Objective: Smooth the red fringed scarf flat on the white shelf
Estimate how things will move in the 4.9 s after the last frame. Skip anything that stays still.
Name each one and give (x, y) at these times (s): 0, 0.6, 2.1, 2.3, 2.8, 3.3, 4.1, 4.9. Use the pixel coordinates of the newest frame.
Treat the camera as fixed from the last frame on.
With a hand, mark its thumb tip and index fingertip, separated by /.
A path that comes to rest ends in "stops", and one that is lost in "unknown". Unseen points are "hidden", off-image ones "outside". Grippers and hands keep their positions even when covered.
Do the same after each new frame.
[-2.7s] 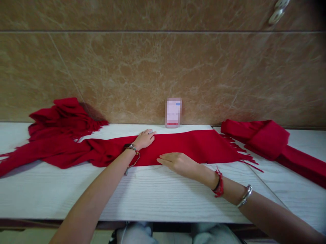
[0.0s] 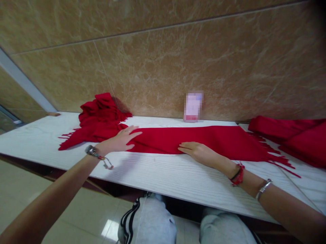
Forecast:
red fringed scarf: (159, 140) (164, 138) (174, 140) (179, 140) stops
left hand: (131, 145)/(139, 135) (152, 146)/(156, 147) (170, 136)/(170, 134) (174, 130)/(173, 127) (176, 133)/(178, 128) (178, 135)/(180, 130) (175, 134)/(176, 128) (175, 133)/(176, 128)
right hand: (188, 151)/(178, 150) (187, 151)/(177, 148) (186, 143)/(185, 133) (190, 134)/(190, 126) (197, 131)/(196, 125) (219, 130)/(216, 125) (210, 136)/(206, 130) (199, 145)/(195, 137)

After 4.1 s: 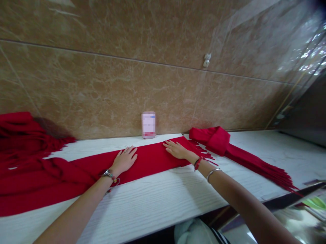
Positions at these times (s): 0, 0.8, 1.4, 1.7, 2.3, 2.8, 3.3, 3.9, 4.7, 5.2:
red fringed scarf: (140, 163) (140, 163) (128, 167) (127, 166) (128, 159) (130, 157) (130, 158) (130, 159) (130, 159) (126, 160)
left hand: (136, 155)/(137, 149) (136, 155)/(137, 149) (134, 150)/(136, 148) (134, 153)/(136, 150) (138, 176)/(138, 175) (136, 173)/(137, 173) (140, 176)/(143, 176) (140, 179)/(144, 177) (139, 184)/(145, 175) (139, 186)/(144, 175)
right hand: (168, 150)/(164, 146) (160, 161)/(156, 154) (146, 177)/(137, 174) (149, 173)/(138, 172) (150, 172)/(149, 170) (151, 169)/(152, 172) (150, 172)/(152, 174) (153, 178)/(150, 176) (157, 179)/(151, 168) (154, 170)/(149, 160)

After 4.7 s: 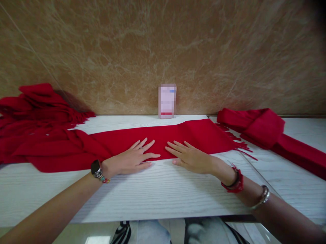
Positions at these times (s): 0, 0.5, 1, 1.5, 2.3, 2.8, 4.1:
right hand: (172, 163)/(165, 150) (169, 152)/(164, 141) (162, 145)/(157, 137) (187, 134)/(184, 127) (193, 128)/(189, 123) (174, 143)/(171, 132) (155, 156)/(151, 146)

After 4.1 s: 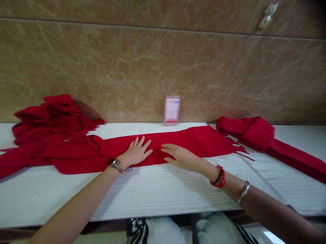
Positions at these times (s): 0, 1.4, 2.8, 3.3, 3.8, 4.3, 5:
red fringed scarf: (150, 148) (147, 149) (148, 149) (147, 149) (155, 140) (189, 134) (185, 142)
left hand: (152, 150)/(150, 141) (153, 136)/(154, 135) (156, 133)/(155, 134) (160, 131)/(159, 131) (164, 122)/(163, 122) (201, 107)/(200, 106) (209, 122)/(208, 122)
right hand: (164, 158)/(160, 150) (164, 157)/(160, 156) (163, 161)/(163, 163) (163, 161)/(163, 165) (173, 148)/(174, 152) (232, 127)/(228, 132) (234, 143)/(232, 145)

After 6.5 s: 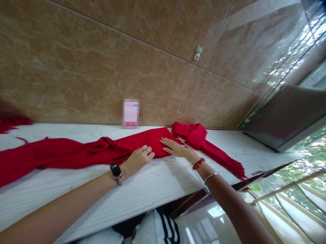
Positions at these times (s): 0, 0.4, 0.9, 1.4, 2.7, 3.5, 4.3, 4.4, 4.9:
left hand: (148, 156)/(151, 157) (152, 160)/(156, 157) (152, 159)/(158, 155) (160, 140)/(159, 133) (163, 147)/(159, 137) (163, 149)/(155, 135) (154, 149)/(150, 135) (143, 150)/(143, 137) (96, 159)/(99, 136)
right hand: (163, 150)/(159, 141) (161, 143)/(157, 137) (152, 139)/(150, 132) (161, 133)/(159, 128) (170, 134)/(170, 128) (166, 137)/(162, 130) (156, 136)/(154, 129) (152, 138)/(149, 131) (126, 159)/(124, 146)

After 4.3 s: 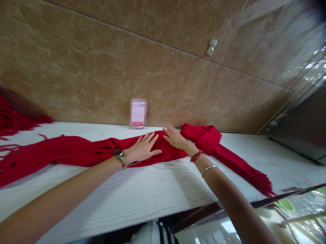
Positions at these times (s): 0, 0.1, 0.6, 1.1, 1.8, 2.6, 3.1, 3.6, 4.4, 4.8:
red fringed scarf: (118, 148) (118, 148) (118, 148) (119, 153) (120, 151) (124, 147) (124, 145) (118, 146) (120, 149) (126, 148)
left hand: (160, 151)/(157, 136) (148, 151)/(150, 138) (103, 157)/(107, 134) (67, 142)/(77, 138) (80, 157)/(91, 139) (122, 154)/(124, 151) (106, 144)/(112, 143) (35, 140)/(50, 124) (87, 169)/(99, 157) (53, 153)/(71, 148)
right hand: (164, 137)/(161, 130) (158, 139)/(156, 131) (131, 159)/(130, 146) (136, 155)/(130, 148) (131, 165)/(125, 153) (133, 156)/(130, 141) (135, 155)/(127, 143) (134, 156)/(124, 147) (131, 158)/(123, 149) (133, 157)/(131, 142)

